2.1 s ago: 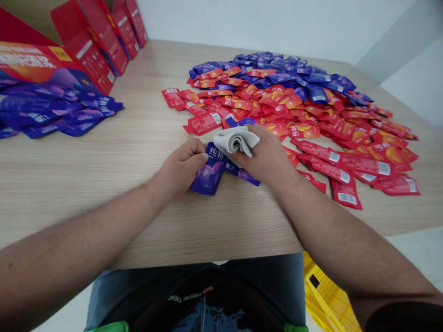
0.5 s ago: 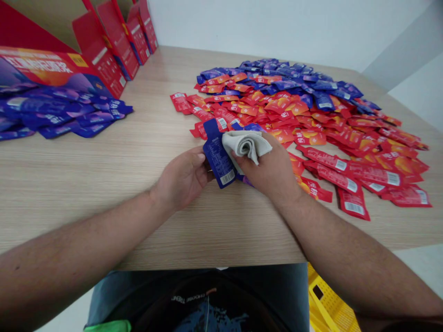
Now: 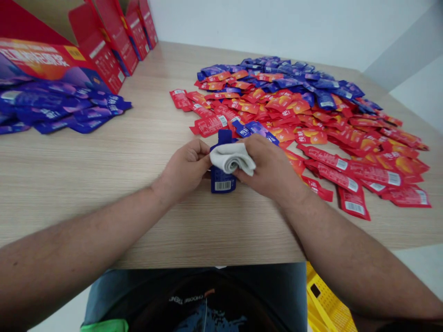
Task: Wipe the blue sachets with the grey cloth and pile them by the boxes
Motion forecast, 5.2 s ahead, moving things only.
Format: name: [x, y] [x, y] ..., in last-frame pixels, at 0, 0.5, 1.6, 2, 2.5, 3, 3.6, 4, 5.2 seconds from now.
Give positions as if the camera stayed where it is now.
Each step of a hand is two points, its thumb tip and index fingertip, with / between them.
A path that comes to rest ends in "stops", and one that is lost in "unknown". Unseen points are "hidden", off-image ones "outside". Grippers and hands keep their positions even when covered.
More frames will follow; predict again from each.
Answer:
rolled grey cloth: [233, 160] [234, 160] [235, 157] [236, 154] [220, 181] [216, 191] [218, 190] [236, 156] [231, 158]
blue sachet: [224, 163] [223, 173] [221, 168] [219, 164] [220, 157] [214, 148] [210, 145] [205, 133] [210, 160]
left hand: [221, 158]/[212, 158] [223, 163]/[212, 161] [221, 159]/[211, 159] [216, 154]/[208, 155] [211, 152]/[206, 154] [204, 147]/[200, 148] [200, 142]/[195, 141] [196, 139]/[194, 137] [207, 148]/[202, 148]
right hand: [231, 163]/[233, 154] [229, 161]/[232, 154] [230, 162]/[232, 154] [232, 163]/[231, 155] [223, 179]/[218, 171] [220, 183]/[216, 177] [221, 181]/[217, 173] [226, 168]/[225, 161] [224, 169]/[223, 159]

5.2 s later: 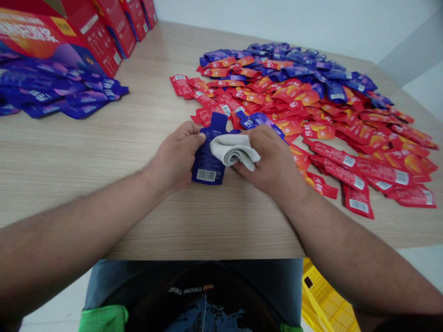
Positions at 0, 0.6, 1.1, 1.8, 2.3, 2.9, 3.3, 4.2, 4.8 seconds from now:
rolled grey cloth: [234, 150] [239, 145] [228, 157] [218, 174] [218, 177] [233, 151] [208, 191] [221, 166] [243, 147]
blue sachet: [211, 152] [214, 174] [211, 171] [216, 158] [209, 148] [211, 167] [212, 157] [213, 159] [201, 152]
left hand: [209, 139]/[203, 139] [216, 159]/[208, 157] [216, 154]/[209, 153] [213, 146]/[202, 146] [204, 136]/[195, 133] [215, 149]/[206, 146] [212, 146]/[202, 144] [212, 145]/[204, 144] [200, 131]/[192, 129]
right hand: [226, 162]/[226, 152] [234, 147]/[236, 135] [227, 160]/[231, 152] [219, 171]/[215, 162] [218, 178]/[213, 170] [227, 159]/[228, 149] [215, 179]/[213, 171] [223, 167]/[220, 159] [237, 152]/[236, 144]

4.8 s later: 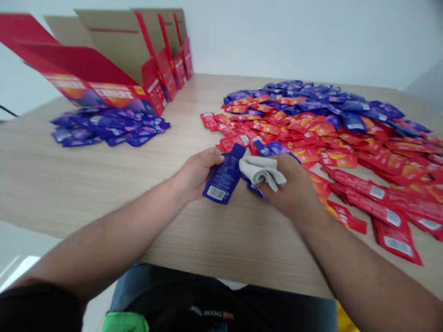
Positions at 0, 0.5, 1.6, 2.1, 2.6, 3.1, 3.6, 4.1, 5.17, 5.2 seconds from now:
rolled grey cloth: [262, 172] [252, 189] [300, 141] [287, 146] [287, 153] [254, 177] [268, 166] [242, 192] [235, 203] [238, 197]
blue sachet: [226, 175] [124, 109] hidden hidden hidden hidden hidden hidden hidden hidden
blue sachet: [272, 169] [272, 169] [272, 169] [266, 170] [254, 166] [236, 181] [244, 181] [234, 190] stops
left hand: [226, 159]/[220, 157] [112, 101]/[109, 103] [248, 166]/[246, 162] [254, 160]/[245, 163] [247, 143]/[240, 151] [236, 162]/[230, 164] [239, 166]/[235, 172] [237, 170]/[232, 173] stops
right hand: [256, 177]/[256, 169] [249, 189]/[244, 181] [287, 143]/[289, 132] [278, 146]/[279, 137] [269, 156]/[268, 147] [241, 183]/[241, 173] [257, 173]/[256, 163] [245, 193]/[239, 185] stops

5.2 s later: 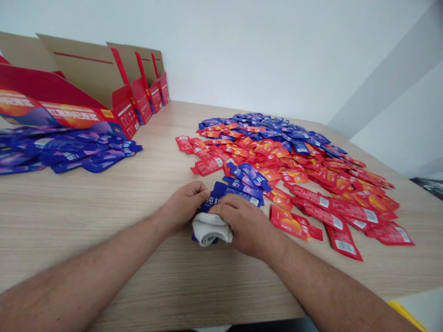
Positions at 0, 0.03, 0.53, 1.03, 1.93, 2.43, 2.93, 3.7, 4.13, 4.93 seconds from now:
rolled grey cloth: [211, 229] [214, 222] [218, 211] [216, 217] [213, 224] [218, 210] [215, 218] [225, 201] [233, 190] [222, 207]
blue sachet: [210, 215] [211, 214] [211, 214] [211, 213] [209, 213] [209, 213] [209, 211] [213, 211] [219, 219] [216, 211]
right hand: [218, 222]/[210, 212] [219, 219]/[211, 209] [221, 215]/[214, 205] [221, 216]/[213, 207] [219, 218]/[212, 210] [220, 216]/[213, 206] [219, 218]/[213, 208] [224, 208]/[220, 200] [231, 197]/[230, 190] [223, 213]/[218, 203]

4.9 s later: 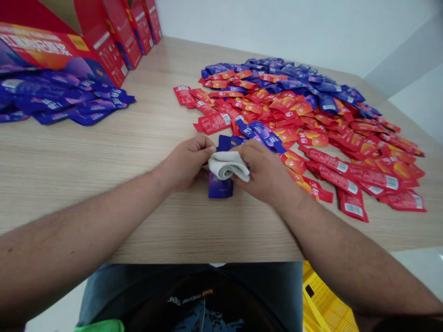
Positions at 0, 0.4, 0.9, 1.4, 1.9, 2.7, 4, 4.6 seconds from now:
rolled grey cloth: [228, 166] [222, 176] [217, 189] [221, 191] [240, 151] [238, 157] [233, 162] [226, 178]
blue sachet: [221, 170] [221, 169] [220, 162] [217, 156] [223, 171] hidden [223, 165] [219, 153]
left hand: [219, 151]/[212, 154] [217, 152]/[212, 154] [216, 151]/[210, 152] [211, 142]/[207, 143] [222, 153]/[213, 155] unknown
right hand: [228, 172]/[224, 162] [222, 180]/[215, 171] [220, 184]/[212, 177] [226, 183]/[218, 177] [231, 162]/[231, 153] [222, 163]/[222, 150] [228, 174]/[223, 165] [228, 182]/[220, 175]

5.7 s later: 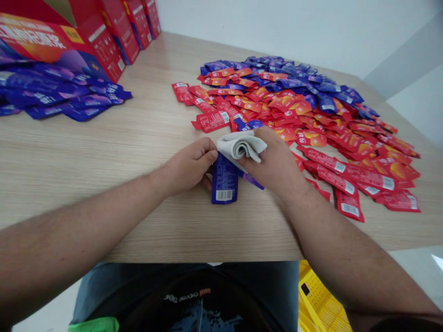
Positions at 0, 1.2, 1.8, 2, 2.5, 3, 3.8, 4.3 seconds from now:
rolled grey cloth: [241, 147] [217, 198] [229, 178] [225, 183] [222, 188] [222, 185] [282, 118] [270, 125]
blue sachet: [226, 174] [218, 156] [199, 140] [131, 117] outside outside hidden hidden
left hand: [220, 153]/[215, 156] [208, 145]/[207, 145] [183, 118]/[179, 126] [102, 91]/[101, 105] outside outside [225, 145]/[216, 145] [233, 141]/[228, 144]
right hand: [232, 158]/[233, 151] [222, 188]/[213, 185] [226, 180]/[215, 171] [226, 181]/[214, 174] [222, 187]/[206, 181] [224, 183]/[210, 177] [267, 120]/[270, 111] [257, 123]/[261, 117]

